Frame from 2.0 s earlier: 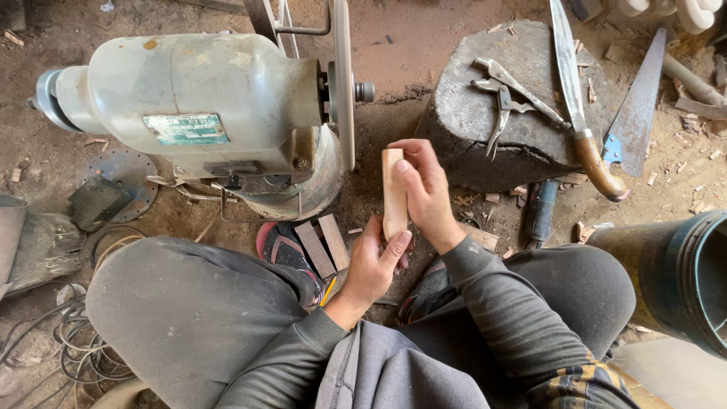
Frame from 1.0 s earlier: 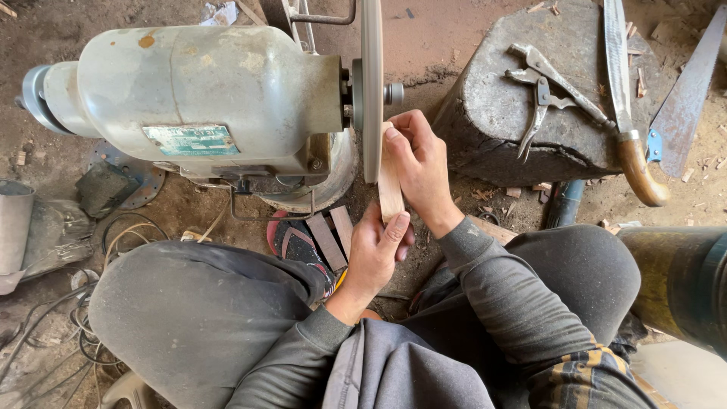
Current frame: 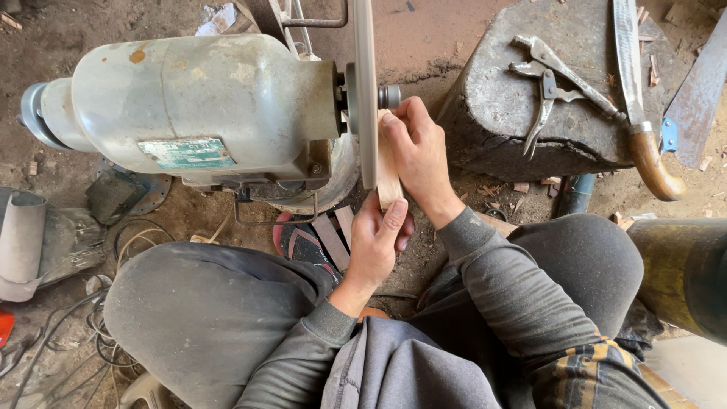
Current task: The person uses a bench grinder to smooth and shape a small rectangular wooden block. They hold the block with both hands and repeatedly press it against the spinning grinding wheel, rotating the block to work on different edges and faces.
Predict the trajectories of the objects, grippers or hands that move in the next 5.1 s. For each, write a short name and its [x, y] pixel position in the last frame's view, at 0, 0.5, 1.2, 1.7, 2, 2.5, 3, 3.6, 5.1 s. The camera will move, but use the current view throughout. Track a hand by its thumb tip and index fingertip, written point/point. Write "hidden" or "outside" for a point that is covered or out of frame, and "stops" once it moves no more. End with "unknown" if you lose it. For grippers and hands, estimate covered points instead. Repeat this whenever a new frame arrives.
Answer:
small curved wooden block: [389, 162] [388, 187] [411, 180] [452, 222] [435, 231] [407, 192] [405, 183] [401, 176] [394, 196]
left hand: [399, 201]/[406, 201] [406, 231]/[408, 223] [426, 228]/[418, 218] [432, 208]/[434, 169] [434, 213]/[419, 187] [416, 187]/[403, 168] [412, 179]/[407, 165] [414, 176]/[408, 159] [409, 227]/[395, 223]
right hand: [389, 116]/[393, 122] [388, 144]/[389, 135] [416, 137]/[405, 130] [448, 174]/[440, 171] [455, 197]/[431, 200] [424, 211]/[417, 184] [416, 194]/[409, 167] [412, 185]/[408, 159] [402, 153]/[404, 169]

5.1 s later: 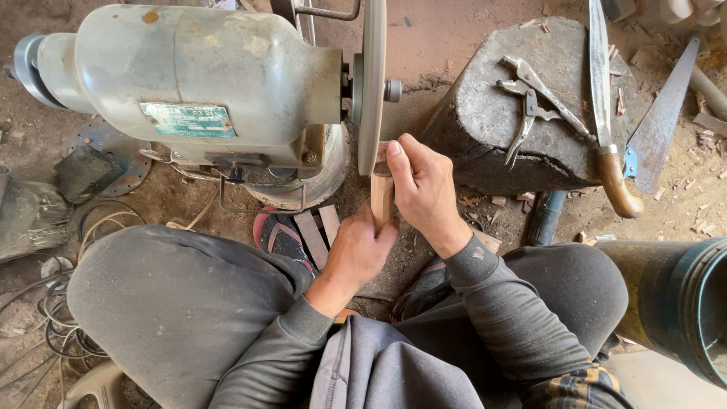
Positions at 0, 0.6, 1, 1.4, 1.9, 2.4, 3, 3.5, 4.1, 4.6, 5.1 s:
small curved wooden block: [382, 189] [379, 185] [408, 187] [431, 193] [434, 191] [437, 192] [420, 186] [437, 189] [426, 175] [412, 154] [379, 143]
left hand: [394, 221]/[379, 218] [391, 219]/[379, 225] [413, 229]/[382, 223] [433, 238]/[404, 224] [424, 223]/[405, 200] [412, 203]/[405, 182] [425, 213]/[431, 193] [433, 219]/[437, 210] [423, 202]/[437, 208] [416, 189]/[416, 216] [392, 160]/[400, 182]
right hand: [393, 144]/[394, 162] [396, 135]/[399, 159] [451, 157]/[426, 142] [484, 167]/[461, 144] [490, 180]/[465, 147] [469, 198]/[463, 187] [447, 209]/[442, 187] [456, 178]/[443, 175] [441, 159]/[444, 131] [425, 134]/[426, 116] [388, 107]/[390, 91]

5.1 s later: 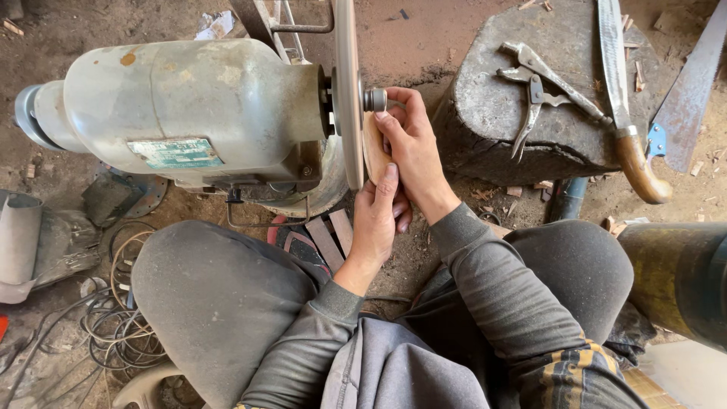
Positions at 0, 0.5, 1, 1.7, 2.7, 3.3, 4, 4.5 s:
small curved wooden block: [375, 150] [377, 157] [396, 199] [413, 203] [389, 191] [384, 163] [382, 158] [388, 195]
left hand: [388, 167]/[400, 189] [392, 183]/[402, 207] [427, 235]/[427, 231] [440, 237]/[417, 207] [423, 226]/[417, 211] [409, 193]/[405, 186] [403, 186]/[410, 202] [422, 228]/[427, 230]
right hand: [381, 112]/[382, 95] [378, 123]/[378, 108] [408, 173]/[400, 133] [422, 198]/[423, 161] [386, 162]/[388, 138] [389, 121]/[389, 120] [388, 112]/[393, 112] [384, 157]/[386, 143]

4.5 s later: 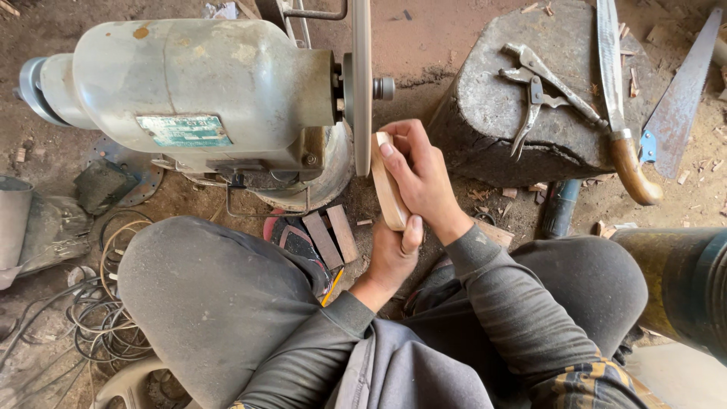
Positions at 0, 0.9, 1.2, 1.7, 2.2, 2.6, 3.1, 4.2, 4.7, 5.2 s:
small curved wooden block: [387, 184] [383, 147] [391, 179] [445, 178] [417, 190] [407, 173] [401, 164] [399, 169] [404, 176] [394, 181]
left hand: [420, 218]/[424, 222] [407, 175]/[410, 185] [424, 212]/[417, 200] [423, 213]/[414, 195] [417, 177]/[403, 156] [403, 168]/[403, 157] [422, 163]/[406, 154] [425, 190]/[419, 200] [424, 209]/[422, 223] [400, 213]/[389, 235]
right hand: [385, 146]/[387, 133] [389, 101]/[392, 101] [391, 141]/[388, 127] [455, 174]/[444, 149] [438, 192]/[416, 176] [421, 181]/[415, 154] [405, 164]/[398, 138] [402, 145]/[394, 132] [403, 131]/[404, 138] [407, 129]/[403, 151]

